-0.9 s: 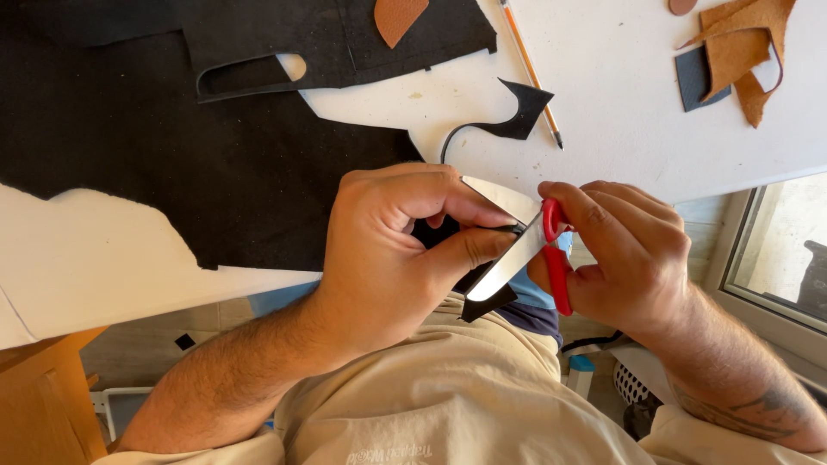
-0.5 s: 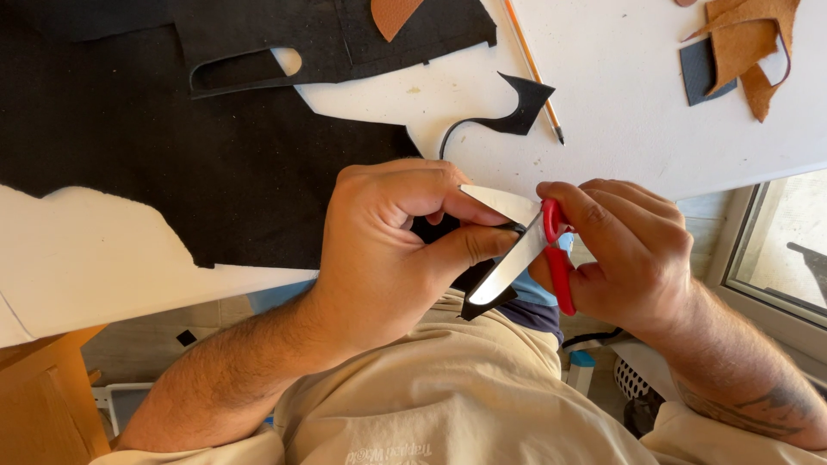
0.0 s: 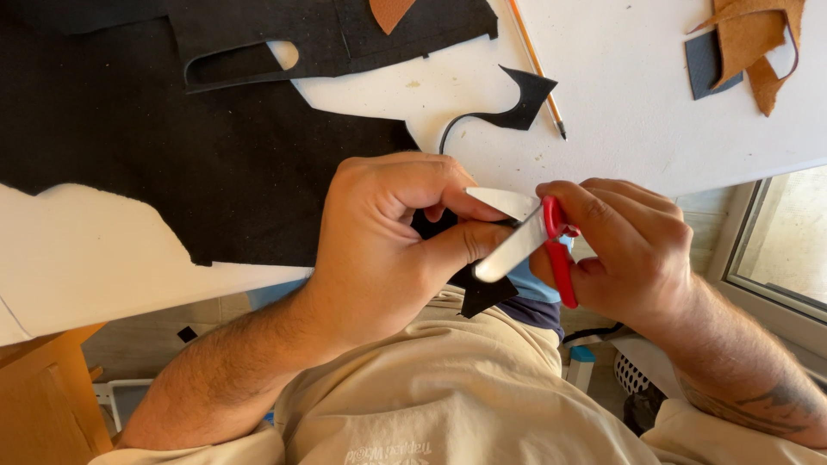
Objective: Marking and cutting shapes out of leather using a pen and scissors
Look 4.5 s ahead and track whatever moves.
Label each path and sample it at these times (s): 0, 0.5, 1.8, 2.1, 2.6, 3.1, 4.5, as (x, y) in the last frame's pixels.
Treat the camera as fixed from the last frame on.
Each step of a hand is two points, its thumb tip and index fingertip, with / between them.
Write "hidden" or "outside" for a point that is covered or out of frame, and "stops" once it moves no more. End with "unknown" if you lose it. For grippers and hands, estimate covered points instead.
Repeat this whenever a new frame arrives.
red-handled scissors: (541, 222) (537, 226) (540, 224) (535, 228) (539, 234) (691, 176) (648, 37)
small rounded black leather piece: (501, 223) (502, 228) (510, 232) (502, 232) (492, 215) (483, 200) (416, 221)
left hand: (515, 229)/(495, 234) (521, 235)/(487, 236) (533, 240)/(500, 239) (521, 234)/(486, 248) (523, 236)/(502, 233) (492, 214)/(481, 177) (418, 208)/(422, 212)
right hand: (546, 219)/(547, 197) (521, 226)/(541, 197) (541, 218)/(553, 189) (550, 219)/(551, 193) (541, 228)/(551, 215) (615, 207)/(659, 157) (677, 109)/(681, 84)

